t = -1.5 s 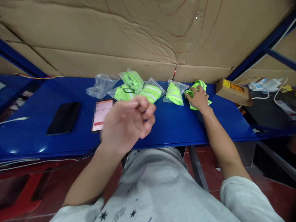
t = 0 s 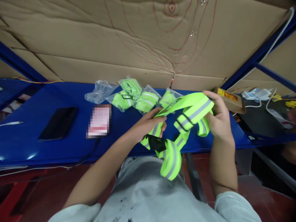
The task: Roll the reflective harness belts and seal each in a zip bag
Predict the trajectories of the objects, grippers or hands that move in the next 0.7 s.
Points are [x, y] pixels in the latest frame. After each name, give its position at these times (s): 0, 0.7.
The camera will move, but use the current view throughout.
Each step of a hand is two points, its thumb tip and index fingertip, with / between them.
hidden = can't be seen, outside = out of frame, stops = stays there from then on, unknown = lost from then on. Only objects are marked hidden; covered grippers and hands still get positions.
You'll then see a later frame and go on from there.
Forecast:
left hand: [169, 118]/[168, 114] [152, 148]/[160, 139]
right hand: [201, 108]/[201, 94] [171, 151]/[167, 148]

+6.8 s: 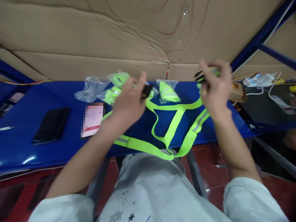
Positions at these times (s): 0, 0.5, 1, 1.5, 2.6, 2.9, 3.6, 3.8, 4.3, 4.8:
neon green reflective harness belt: [164, 123] [158, 124] [157, 126] [160, 120] [156, 122] [156, 124] [155, 128] [155, 127] [156, 128] [159, 124]
right hand: [207, 82]/[200, 63] [173, 100]/[165, 84] [167, 102]/[159, 89] [164, 110]/[157, 90] [166, 99]/[167, 98] [161, 98]/[154, 98] [146, 103]/[154, 103] [147, 96]/[165, 102] [149, 107]/[150, 98] [152, 105]/[155, 100]

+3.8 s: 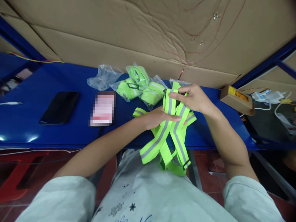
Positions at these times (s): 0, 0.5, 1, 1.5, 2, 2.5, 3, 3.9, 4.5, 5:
neon green reflective harness belt: [169, 126] [169, 127] [173, 124] [173, 122] [169, 123] [172, 123] [172, 123] [183, 120] [170, 125] [180, 117]
left hand: [185, 121]/[188, 115] [181, 125]/[184, 116] [184, 120]/[188, 120] [185, 127]/[187, 128] [184, 126]/[188, 126] [185, 129]/[187, 132] [185, 125]/[183, 131] [187, 137]/[188, 141] [183, 129]/[185, 125] [182, 143]/[188, 136]
right hand: [168, 95]/[181, 103] [167, 105]/[167, 97] [171, 104]/[172, 99] [177, 91]/[171, 97] [167, 106]/[168, 96] [174, 100]/[177, 105] [178, 96]/[174, 98] [190, 94]/[182, 109] [167, 120]/[164, 100] [177, 111]/[178, 98]

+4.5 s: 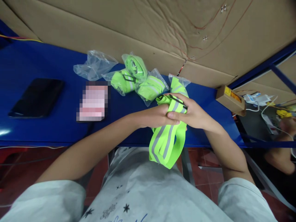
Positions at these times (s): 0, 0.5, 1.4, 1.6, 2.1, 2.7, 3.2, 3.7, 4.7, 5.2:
neon green reflective harness belt: [170, 123] [181, 115] [179, 118] [177, 115] [181, 112] [180, 120] [186, 116] [194, 110] [177, 103] [54, 23]
clear plastic zip bag: [93, 65] [93, 65] [93, 65] [93, 65] [93, 65] [93, 65] [93, 65] [93, 65] [93, 65] [83, 52]
left hand: [183, 128]/[185, 124] [182, 143]/[188, 135] [181, 137]/[186, 135] [181, 135]/[185, 133] [184, 135]/[185, 131] [182, 144]/[170, 143] [180, 144]/[176, 139] [186, 114]/[176, 99] [183, 108]/[180, 100] [75, 32]/[79, 21]
right hand: [167, 118]/[164, 96] [179, 110]/[180, 95] [177, 101]/[175, 103] [178, 112]/[172, 98] [176, 113]/[174, 99] [177, 121]/[174, 109] [190, 112]/[183, 114] [206, 103]/[195, 97] [181, 106]/[178, 96] [160, 73]/[156, 75]

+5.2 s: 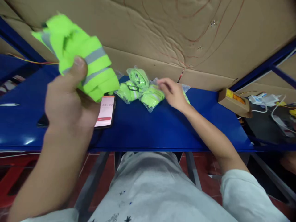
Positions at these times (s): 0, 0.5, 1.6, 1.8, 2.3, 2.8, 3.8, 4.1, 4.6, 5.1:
neon green reflective harness belt: [79, 57] [102, 102] [165, 117] [163, 116] [161, 117] [160, 122] [163, 128] [164, 129] [164, 124] [162, 117]
clear plastic zip bag: [95, 70] [86, 59] [188, 107] [184, 106] [182, 107] [186, 104] [181, 103] [180, 105] [184, 101] [178, 103]
left hand: [92, 61]/[95, 53] [105, 98]/[106, 96] [169, 117]/[169, 112] [169, 115]/[169, 110] [168, 118]/[162, 108] [166, 127]/[162, 113] [165, 134]/[170, 117] [165, 136]/[175, 111] [168, 128]/[165, 113] [169, 119]/[166, 111]
right hand: [159, 82]/[156, 84] [95, 62]/[97, 65] [194, 98]/[195, 96] [193, 99]/[192, 94] [193, 96]/[193, 96] [173, 116]/[173, 113] [178, 113]/[175, 113] [175, 112]/[175, 113] [177, 114]/[174, 114] [173, 120]/[169, 119]

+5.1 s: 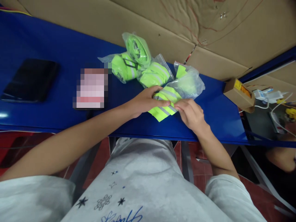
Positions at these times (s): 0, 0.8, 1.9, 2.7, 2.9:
neon green reflective harness belt: [165, 103] [163, 81] [171, 78] [155, 75] [155, 88]
clear plastic zip bag: [186, 87] [172, 55] [172, 65] [157, 76] [156, 87]
left hand: [173, 106]/[169, 96] [168, 89]/[154, 68] [171, 87]/[164, 82] [174, 93]/[171, 94] [177, 124]/[175, 113]
right hand: [177, 107]/[173, 105] [163, 95]/[161, 87] [174, 86]/[180, 90] [178, 83]/[163, 84] [169, 92]/[165, 87]

